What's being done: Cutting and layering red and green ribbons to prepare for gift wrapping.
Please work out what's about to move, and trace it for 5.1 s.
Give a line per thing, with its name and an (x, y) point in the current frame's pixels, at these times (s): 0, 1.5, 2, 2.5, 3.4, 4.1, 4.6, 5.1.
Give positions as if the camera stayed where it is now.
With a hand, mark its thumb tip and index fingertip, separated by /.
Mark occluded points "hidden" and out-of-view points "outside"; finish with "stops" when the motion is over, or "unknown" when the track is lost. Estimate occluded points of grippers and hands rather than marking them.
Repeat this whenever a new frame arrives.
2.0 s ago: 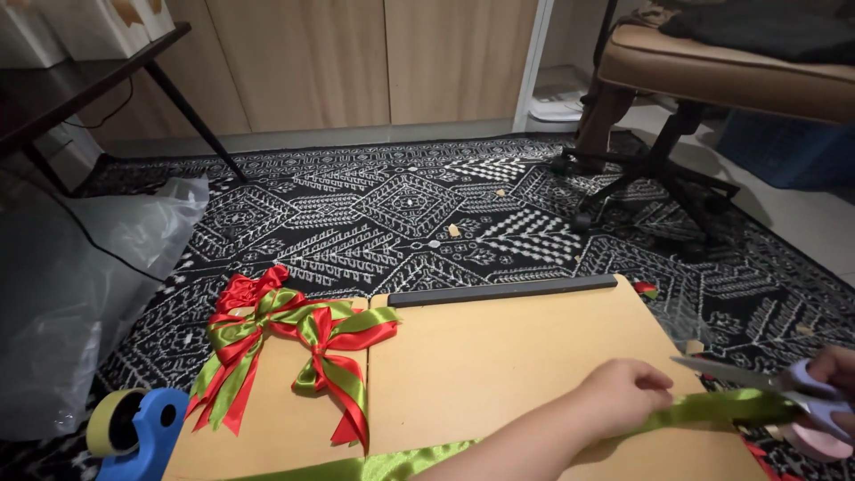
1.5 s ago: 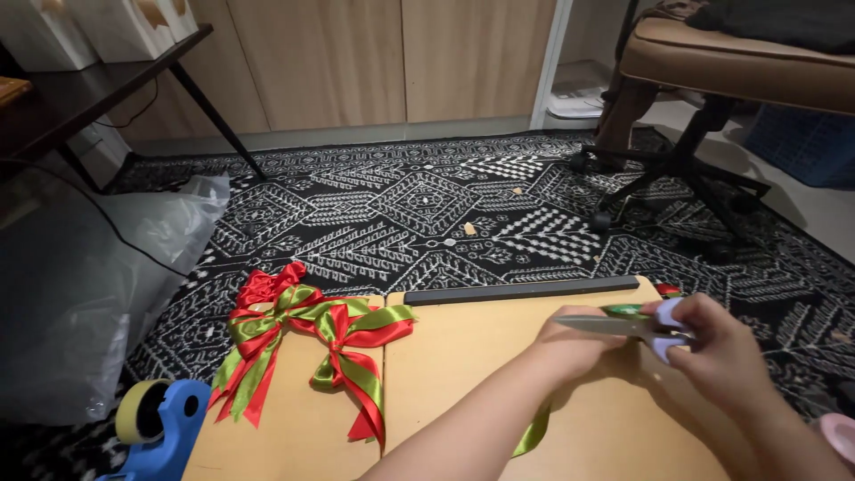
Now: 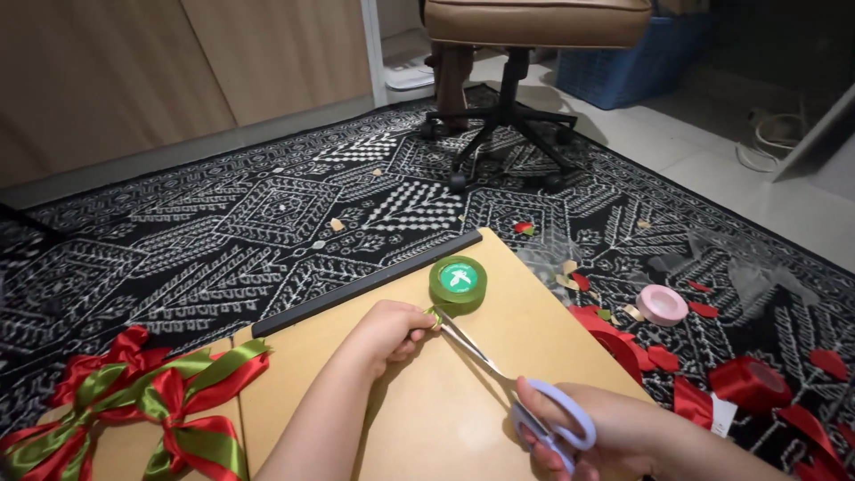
lavender-handled scissors: (514, 387) (558, 365) hidden hidden hidden hidden hidden hidden
green ribbon roll: (458, 283) (458, 283) (458, 283) (458, 283) (691, 302) hidden hidden hidden
green satin ribbon strip: (378, 394) (363, 396) (396, 429) (405, 424) (434, 371) hidden hidden hidden
left hand: (434, 320)/(424, 331) (437, 328)/(425, 341) (453, 389)/(448, 394) (453, 385)/(443, 392) (444, 372)/(431, 388) unknown
right hand: (514, 377)/(537, 444) (587, 373)/(608, 399) unknown

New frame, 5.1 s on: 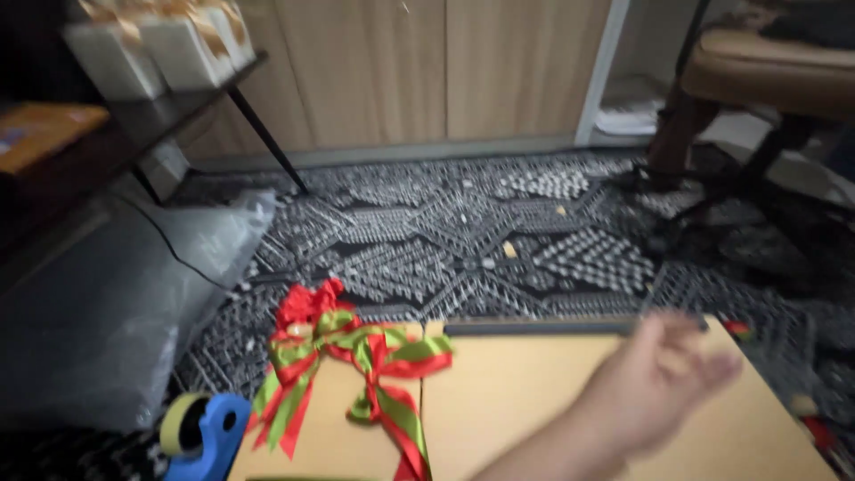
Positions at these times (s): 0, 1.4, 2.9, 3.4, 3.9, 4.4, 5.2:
left hand: (720, 365)/(690, 342) (380, 463)/(386, 434) outside outside outside outside outside

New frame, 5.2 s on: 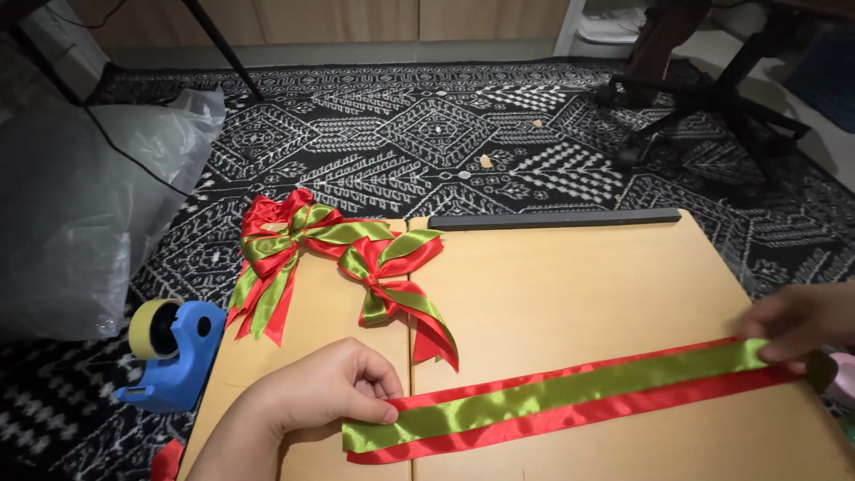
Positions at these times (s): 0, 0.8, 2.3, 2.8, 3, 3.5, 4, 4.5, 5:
green satin ribbon strip: (574, 389) (583, 394) (553, 375) (549, 376) (542, 377) (536, 379) (549, 379) (568, 353) (592, 357)
wide red satin ribbon strip: (581, 410) (583, 417) (554, 401) (550, 395) (543, 397) (536, 399) (557, 404) (591, 376) (614, 381)
left hand: (397, 417)/(400, 413) (397, 420)/(401, 412) (335, 346)/(339, 353) (326, 346)/(323, 350) (321, 347)/(324, 350) (291, 372)/(295, 370) (514, 378)/(507, 343) (576, 388)/(588, 407) (570, 377)/(581, 370)
right hand: (759, 330)/(757, 348) (740, 313)/(725, 284) (522, 349)/(508, 352) (538, 339)/(521, 326) (541, 399)/(511, 346) (565, 380)/(552, 377) (554, 379)/(535, 375) (580, 352)/(559, 342) (608, 350)/(580, 329)

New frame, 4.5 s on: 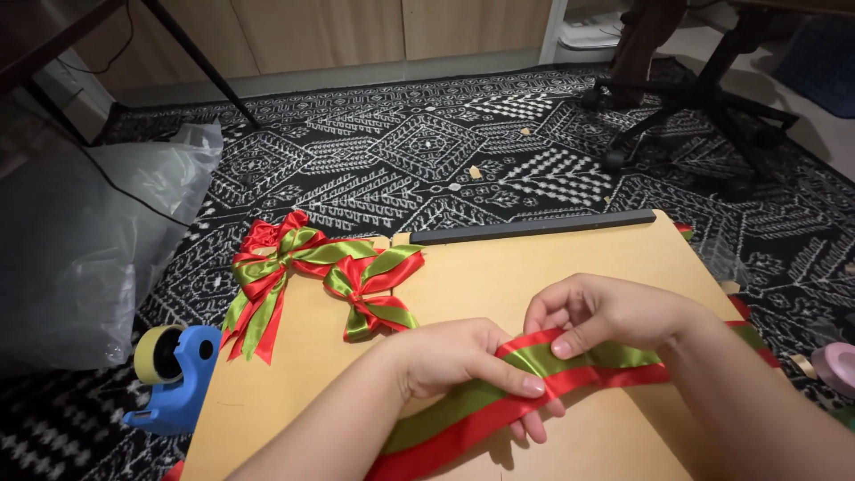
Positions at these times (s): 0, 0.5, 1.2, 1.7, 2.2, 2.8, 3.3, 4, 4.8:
green satin ribbon strip: (541, 359) (564, 362) (568, 292) (508, 258) (504, 256) (499, 265) (502, 261) (499, 261) (541, 248)
wide red satin ribbon strip: (561, 381) (583, 385) (590, 288) (549, 242) (556, 230) (547, 254) (553, 254) (563, 245) (610, 232)
left hand: (542, 394)/(558, 412) (537, 383)/(553, 376) (527, 410)/(569, 391) (516, 311)/(524, 261) (506, 291)/(483, 236) (503, 287)/(498, 261) (499, 290)/(501, 278) (481, 271)/(475, 254) (472, 268)/(478, 236)
right hand: (551, 358)/(533, 349) (577, 355)/(553, 335) (598, 274)/(574, 261) (557, 282)/(563, 292) (508, 330)/(510, 346) (499, 317)/(495, 323) (504, 311)/(505, 334) (502, 310)/(504, 311) (531, 270)/(535, 269)

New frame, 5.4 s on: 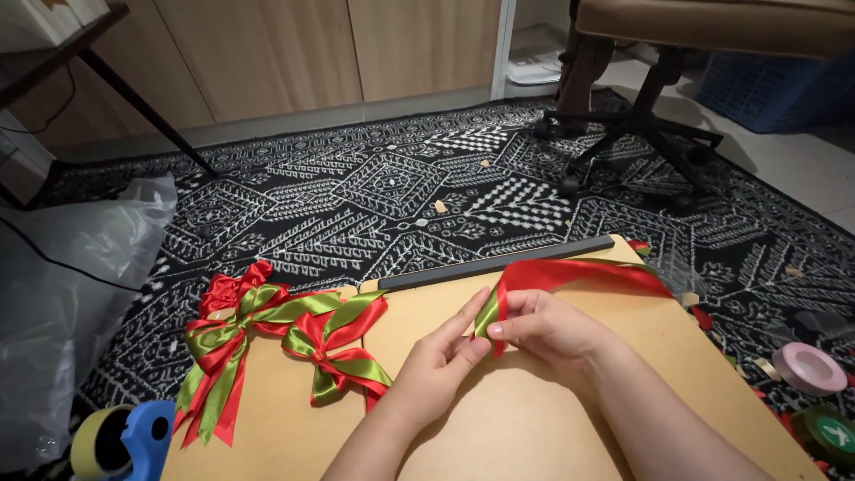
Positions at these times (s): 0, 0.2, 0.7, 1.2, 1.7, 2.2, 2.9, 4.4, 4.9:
green satin ribbon strip: (489, 307) (488, 317) (491, 299) (480, 306) (479, 289) (476, 302) (594, 273) hidden (457, 327)
wide red satin ribbon strip: (561, 273) (560, 273) (560, 262) (552, 270) (549, 266) (543, 274) (562, 289) (534, 362) (506, 400)
left hand: (486, 340)/(486, 290) (488, 340)/(491, 294) (486, 345)/(478, 282) (492, 347)/(484, 287) (489, 349)/(490, 295) (486, 346)/(490, 299) (469, 328)/(461, 276) (401, 293)/(399, 253) (451, 324)/(437, 278)
right hand: (485, 334)/(477, 327) (484, 336)/(476, 329) (486, 337)/(465, 320) (481, 337)/(472, 322) (483, 342)/(462, 321) (484, 341)/(476, 321) (470, 354)/(450, 336) (729, 411)/(736, 417) (501, 355)/(483, 303)

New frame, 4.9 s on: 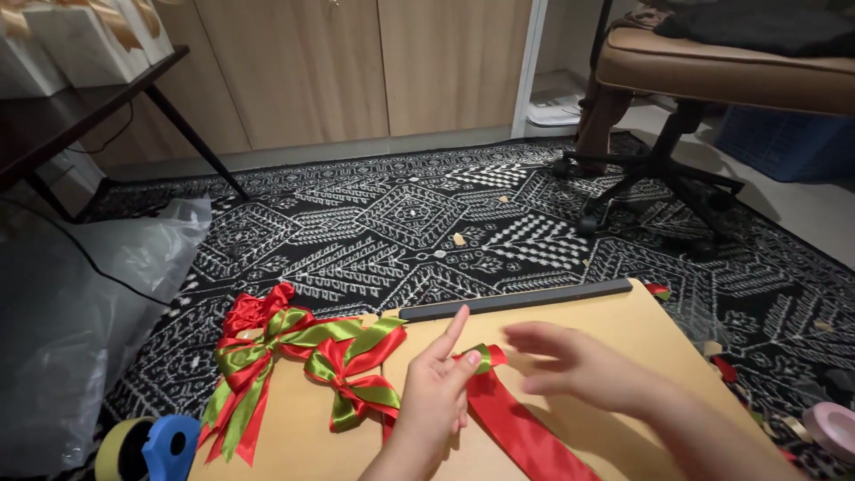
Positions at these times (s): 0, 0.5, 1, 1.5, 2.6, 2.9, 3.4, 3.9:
green satin ribbon strip: (481, 357) (540, 454) (555, 473) (465, 356) hidden hidden hidden hidden
wide red satin ribbon strip: (528, 434) (497, 433) (509, 449) (506, 442) (536, 437) (541, 435) (555, 438) (551, 403)
left hand: (476, 353)/(463, 307) (461, 350)/(443, 301) (468, 357)/(452, 304) (466, 355)/(448, 303) (481, 389)/(507, 331) (483, 396)/(512, 336) (489, 398)/(505, 331) (447, 358)/(423, 309)
right hand: (523, 389)/(506, 335) (467, 379)/(448, 363) (464, 399)/(451, 371) (473, 391)/(460, 397) (489, 377)/(491, 403) (498, 376)/(491, 392) (501, 376)/(492, 389) (524, 349)/(509, 375)

